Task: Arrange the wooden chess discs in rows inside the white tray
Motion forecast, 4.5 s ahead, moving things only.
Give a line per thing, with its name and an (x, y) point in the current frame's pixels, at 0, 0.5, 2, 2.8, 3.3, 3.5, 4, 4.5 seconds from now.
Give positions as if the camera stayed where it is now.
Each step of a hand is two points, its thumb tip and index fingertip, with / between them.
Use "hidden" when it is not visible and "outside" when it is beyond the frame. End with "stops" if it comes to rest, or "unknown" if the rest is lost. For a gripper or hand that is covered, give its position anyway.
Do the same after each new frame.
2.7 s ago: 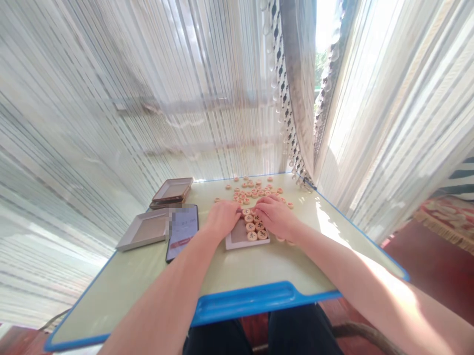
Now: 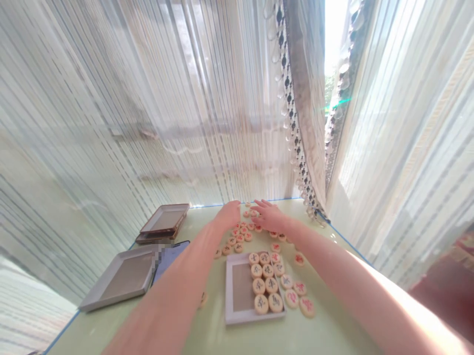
left hand: (237, 209)/(240, 205) (241, 208)/(243, 209) (237, 245)/(240, 252) (237, 250)/(238, 258) (240, 257)/(242, 263) (241, 257)/(245, 261) (235, 255)/(236, 265) (233, 257)/(235, 265)
right hand: (253, 218)/(250, 208) (246, 212)/(243, 208) (271, 244)/(270, 247) (266, 234)/(258, 235) (281, 223)/(279, 224) (281, 223)/(281, 224) (281, 224)/(278, 220) (281, 232)/(276, 230)

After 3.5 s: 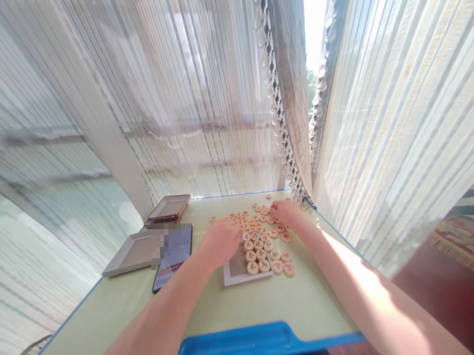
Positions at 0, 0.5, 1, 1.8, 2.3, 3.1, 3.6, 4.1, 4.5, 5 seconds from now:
white square tray: (246, 260) (246, 260) (246, 260) (246, 260) (246, 260) (249, 264) (250, 267) (245, 273) stops
left hand: (236, 234)/(240, 239) (231, 233)/(232, 242) (229, 235)/(231, 242) (230, 234)/(234, 239) (219, 231)/(232, 230) (229, 238)/(228, 246) (232, 231)/(239, 237) (223, 233)/(225, 239) (221, 235)/(219, 241) (229, 245)/(228, 250)
right hand: (272, 209)/(272, 211) (272, 211)/(270, 208) (272, 217)/(268, 216) (272, 220)/(271, 220) (258, 222)/(255, 225) (257, 230)/(259, 238) (248, 225)/(242, 230) (246, 222)/(247, 233) (254, 227)/(245, 229) (252, 230)/(250, 228)

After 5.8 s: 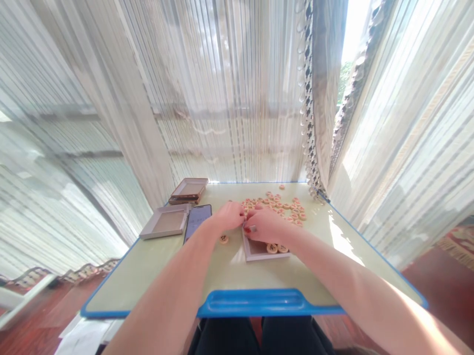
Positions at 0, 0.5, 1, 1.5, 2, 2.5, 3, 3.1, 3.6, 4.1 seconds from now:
left hand: (240, 220)/(239, 226) (240, 220)/(239, 227) (241, 221)/(240, 228) (242, 220)/(240, 229) (242, 221)/(240, 229) (241, 221)/(240, 228) (242, 218)/(239, 226) (242, 218)/(243, 224) (241, 216)/(250, 219) (227, 203)/(235, 200)
right hand: (249, 234)/(249, 236) (252, 231)/(249, 233) (250, 228)/(247, 230) (247, 225)/(248, 228) (246, 225)/(248, 227) (247, 223)/(247, 226) (291, 197)/(290, 199) (291, 197)/(289, 198) (274, 209)/(274, 209) (270, 205)/(266, 205)

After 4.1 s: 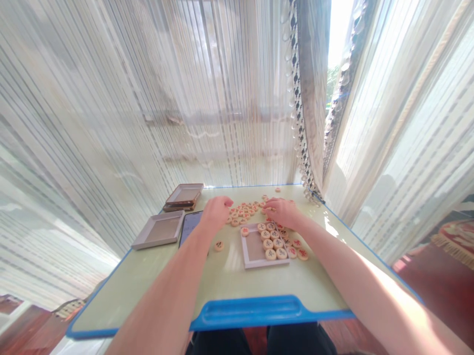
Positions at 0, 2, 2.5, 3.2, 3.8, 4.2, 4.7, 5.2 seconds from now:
wooden disc with red character: (278, 190) (278, 190) (278, 190) (277, 191) (260, 219) (248, 245) (247, 241) (245, 239)
left hand: (223, 209)/(231, 205) (238, 220)/(249, 214) (248, 210)/(253, 209) (265, 197)/(263, 198) (241, 213)/(246, 212) (232, 217)/(240, 217) (238, 223)/(247, 222) (238, 228)/(246, 228)
right hand: (266, 209)/(263, 209) (276, 204)/(270, 197) (297, 196)/(289, 190) (276, 192)/(273, 190) (261, 223)/(255, 207) (250, 252)/(246, 251) (251, 245)/(247, 249) (250, 244)/(243, 247)

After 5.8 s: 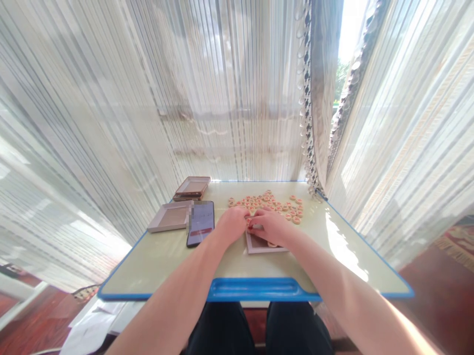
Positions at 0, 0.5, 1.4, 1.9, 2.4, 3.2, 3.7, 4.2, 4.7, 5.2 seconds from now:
left hand: (242, 218)/(250, 220) (243, 218)/(251, 220) (242, 216)/(251, 216) (246, 200)/(254, 199) (244, 209)/(244, 217) (250, 213)/(250, 218) unknown
right hand: (251, 230)/(249, 229) (252, 230)/(248, 231) (293, 203)/(287, 202) (279, 204)/(272, 203) (285, 207)/(277, 206) (287, 203)/(283, 205) (283, 207)/(276, 206) (275, 202)/(270, 198) (280, 200)/(279, 205) (281, 201)/(278, 200)

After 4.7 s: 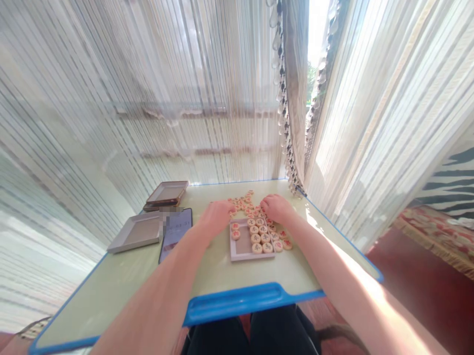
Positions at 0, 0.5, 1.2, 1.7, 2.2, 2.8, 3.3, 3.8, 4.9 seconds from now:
round wooden chess disc: hidden hidden (260, 204) (245, 210) (242, 214) (238, 221) (239, 226) stops
left hand: (226, 213)/(235, 214) (223, 216)/(232, 217) (228, 221)/(228, 227) (242, 215)/(243, 219) (243, 212)/(241, 220) (228, 216)/(230, 220) (227, 218)/(235, 219) (225, 221)/(233, 220) (224, 222)/(231, 226)
right hand: (262, 202)/(262, 207) (263, 203)/(261, 201) (262, 203)/(258, 200) (247, 212)/(246, 207) (246, 215)/(241, 207) (239, 226)/(235, 223) (235, 229)/(232, 229) (242, 228)/(235, 226) (236, 230)/(233, 226)

